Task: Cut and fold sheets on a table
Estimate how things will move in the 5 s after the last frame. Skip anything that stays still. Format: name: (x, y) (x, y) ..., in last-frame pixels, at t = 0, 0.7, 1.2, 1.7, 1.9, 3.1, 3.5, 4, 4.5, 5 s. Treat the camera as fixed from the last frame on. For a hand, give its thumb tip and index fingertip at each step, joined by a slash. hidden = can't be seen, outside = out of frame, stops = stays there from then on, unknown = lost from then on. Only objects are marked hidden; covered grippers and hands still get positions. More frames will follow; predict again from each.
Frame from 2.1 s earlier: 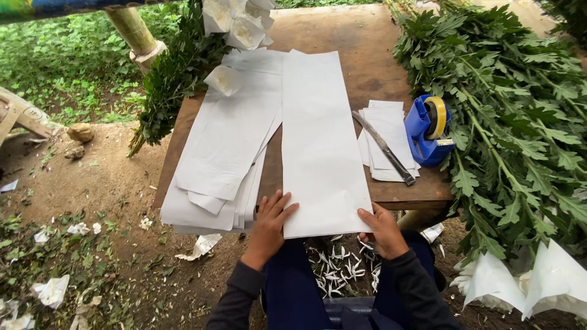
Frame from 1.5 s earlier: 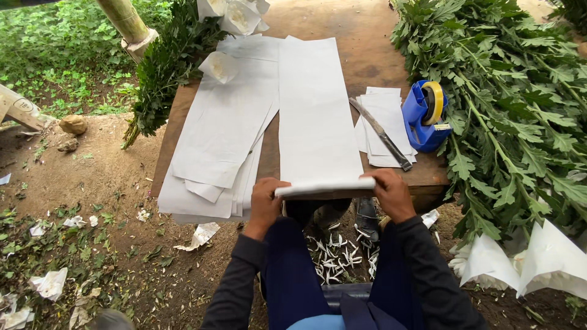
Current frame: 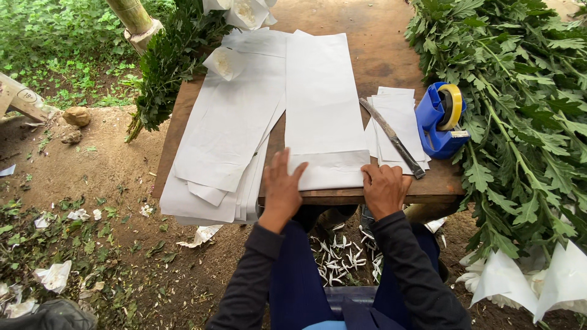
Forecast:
left hand: (299, 186)/(305, 165) (332, 184)/(332, 157) (309, 187)/(303, 163) (319, 206)/(322, 182) (320, 206)/(321, 183) (290, 207)/(286, 188) (297, 201)/(300, 176) (317, 199)/(304, 150) (307, 180)/(301, 168) (294, 197)/(275, 194)
right hand: (368, 173)/(366, 172) (309, 181)/(314, 159) (335, 189)/(349, 161) (312, 203)/(321, 185) (315, 202)/(321, 188) (324, 202)/(316, 176) (355, 201)/(350, 174) (347, 177)/(349, 143) (356, 150)/(355, 142) (393, 150)/(403, 137)

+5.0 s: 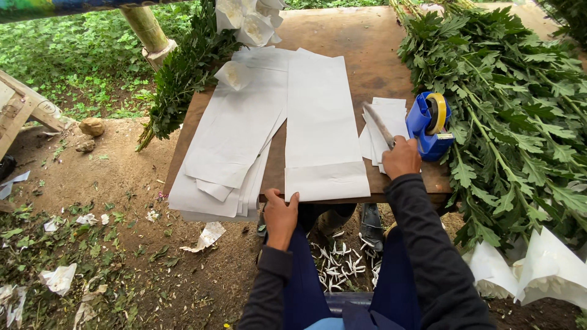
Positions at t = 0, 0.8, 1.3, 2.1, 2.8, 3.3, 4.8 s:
long white paper sheets: (322, 126) (344, 173) (337, 166) (255, 169) (260, 169) (259, 168) hidden
long metal knife: (385, 134) (451, 206) (541, 181) (345, 149) (355, 197) (344, 206) (361, 194)
left hand: (295, 193)/(277, 191) (335, 197)/(341, 190) (210, 147)/(199, 133) (307, 166)/(298, 157) (323, 159)/(313, 139) (326, 154)/(331, 149) unknown
right hand: (387, 153)/(396, 141) (393, 225)/(402, 213) (455, 217)/(470, 188) (349, 166)/(357, 155) (369, 234)/(361, 210) (351, 234)/(346, 214) (363, 205)/(364, 200)

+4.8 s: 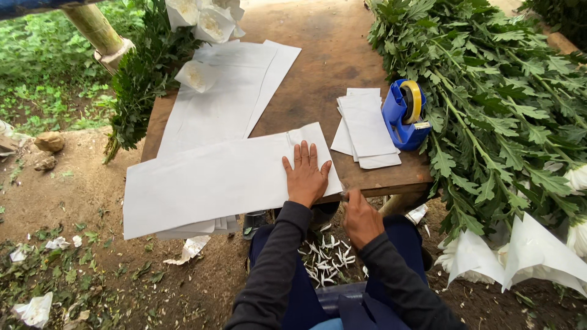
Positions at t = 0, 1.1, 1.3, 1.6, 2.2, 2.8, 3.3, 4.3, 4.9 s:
long metal knife: (343, 195) (343, 213) (344, 209) (345, 202) (343, 185) (343, 182) (348, 185) (341, 188) (347, 182)
right hand: (347, 203)/(347, 199) (342, 218)/(346, 214) (344, 218)/(347, 215) (349, 217)/(350, 217) (347, 206)/(349, 204) (345, 199)/(351, 199) (351, 203)/(357, 204) (343, 202)/(346, 190) (353, 206)/(350, 187)

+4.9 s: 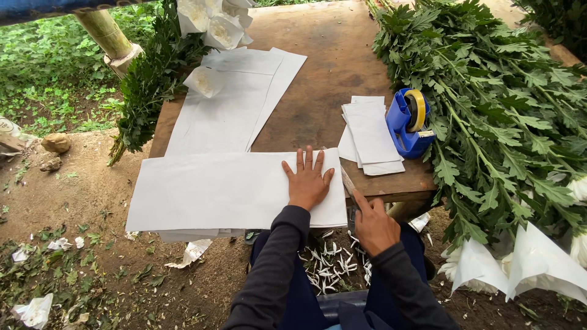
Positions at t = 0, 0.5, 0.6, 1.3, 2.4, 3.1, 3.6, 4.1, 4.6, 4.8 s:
long white paper sheets: (238, 191) (238, 189) (238, 190) (237, 188) (236, 195) (237, 186) (292, 178) (298, 154) (297, 136) (299, 135)
long metal knife: (351, 188) (346, 173) (358, 186) (386, 184) (380, 160) (386, 140) (390, 148) stops
small white paper pieces: hidden hidden hidden hidden (339, 142) (368, 129) stops
left hand: (333, 168)/(320, 153) (333, 168)/(323, 154) (332, 168)/(323, 153) (332, 169)/(318, 152) (330, 180)/(310, 165) (308, 204)/(313, 187) (280, 230)/(290, 225) (273, 219)/(276, 215) (266, 195)/(264, 202) (268, 193)/(263, 202)
right hand: (357, 212)/(353, 193) (357, 202)/(352, 187) (371, 213)/(364, 195) (394, 212)/(389, 192) (357, 170)/(371, 173) (382, 168)/(394, 148) (348, 204)/(345, 204) (349, 206)/(342, 204) (340, 183)/(346, 173) (343, 183)/(346, 172)

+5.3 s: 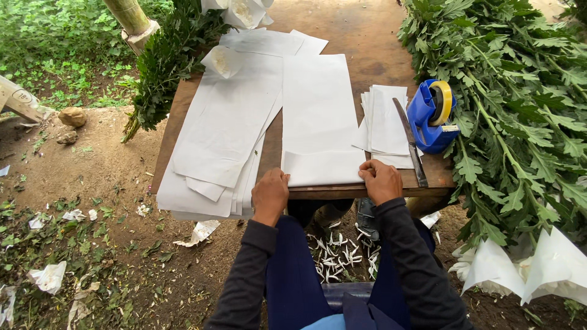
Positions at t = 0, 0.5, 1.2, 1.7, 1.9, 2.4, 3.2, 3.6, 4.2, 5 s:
left hand: (287, 176)/(281, 181) (288, 178)/(279, 181) (307, 193)/(323, 175) (299, 201)/(329, 175) (303, 200)/(329, 177) (303, 204)/(328, 177) (287, 203)/(306, 180) (279, 199)/(290, 179) (292, 194)/(294, 171) (307, 167)/(310, 157)
right hand: (361, 174)/(362, 171) (361, 173)/(361, 171) (327, 194)/(323, 182) (342, 198)/(344, 179) (339, 200)/(343, 179) (339, 200)/(345, 180) (369, 194)/(357, 184) (379, 193)/(374, 181) (352, 191)/(346, 177) (366, 181)/(361, 169)

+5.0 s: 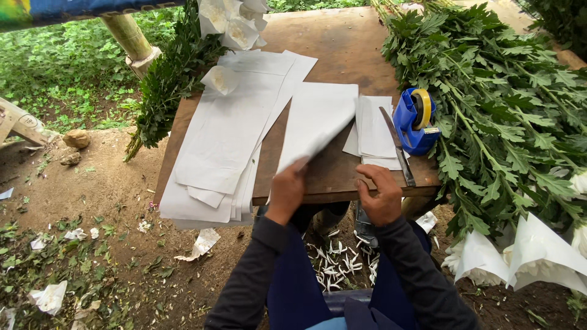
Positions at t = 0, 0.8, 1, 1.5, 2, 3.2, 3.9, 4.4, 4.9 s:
long white paper sheets: (315, 124) (315, 148) (317, 145) (316, 134) (318, 132) (317, 130) (318, 135) (320, 133) (318, 125)
left hand: (301, 168)/(305, 160) (281, 201)/(284, 186) (291, 197)/(294, 196) (291, 173)/(278, 182) (293, 173)/(280, 177) (317, 185)/(324, 176) (286, 187)/(299, 163) (339, 201)/(340, 154) (307, 163)/(310, 163)
right hand: (357, 179)/(351, 168) (352, 201)/(344, 199) (353, 196)/(347, 193) (358, 171)/(364, 158) (358, 174)/(358, 168) (333, 190)/(321, 182) (370, 188)/(359, 184) (373, 189)/(365, 180) (367, 194)/(363, 182)

